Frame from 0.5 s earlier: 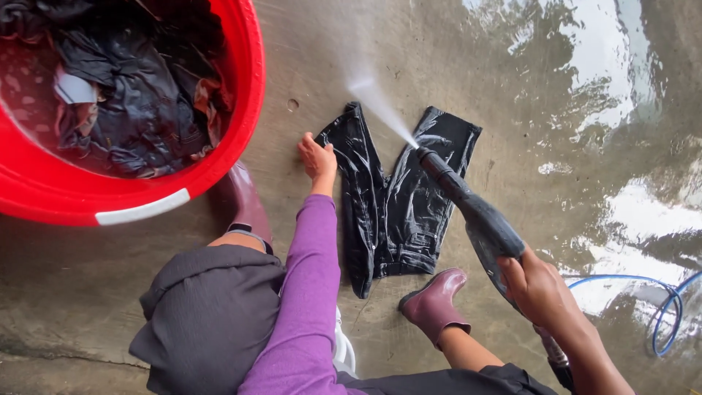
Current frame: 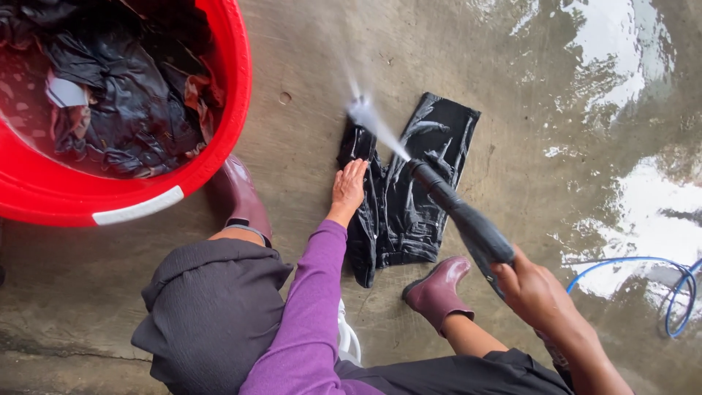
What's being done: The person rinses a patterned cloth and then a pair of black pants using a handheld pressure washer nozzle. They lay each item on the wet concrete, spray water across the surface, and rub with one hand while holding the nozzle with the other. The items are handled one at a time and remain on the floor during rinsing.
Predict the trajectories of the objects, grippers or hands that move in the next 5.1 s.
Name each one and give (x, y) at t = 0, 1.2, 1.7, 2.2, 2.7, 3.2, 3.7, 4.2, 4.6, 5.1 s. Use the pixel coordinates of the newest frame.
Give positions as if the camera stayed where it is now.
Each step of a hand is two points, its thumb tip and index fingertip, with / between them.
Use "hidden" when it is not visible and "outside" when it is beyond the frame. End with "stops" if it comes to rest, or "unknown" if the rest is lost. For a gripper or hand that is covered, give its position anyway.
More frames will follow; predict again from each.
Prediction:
black pressure washer spray gun: (474, 225) (475, 240) (470, 219) (513, 273) (529, 266) (543, 251) (538, 257) (506, 257) (522, 259) (493, 267)
black short pants: (397, 195) (396, 194) (397, 193) (383, 193) (377, 188) (372, 207) (373, 205) (372, 215) stops
left hand: (357, 179)/(366, 162) (354, 183)/(356, 169) (363, 180)/(364, 176) (302, 130)/(277, 123) (368, 215)/(381, 201) (370, 246)/(371, 232) (386, 144)/(387, 130) (392, 191)/(402, 176) (387, 187)/(398, 169) (382, 183)/(391, 167)
right hand: (501, 268)/(501, 259) (496, 278)/(499, 282) (490, 249)/(494, 252) (539, 308)/(539, 312) (543, 304)/(540, 313) (556, 294)/(549, 295) (556, 299)/(549, 315) (529, 300)/(526, 302) (537, 299)/(531, 308) (516, 311)/(514, 308)

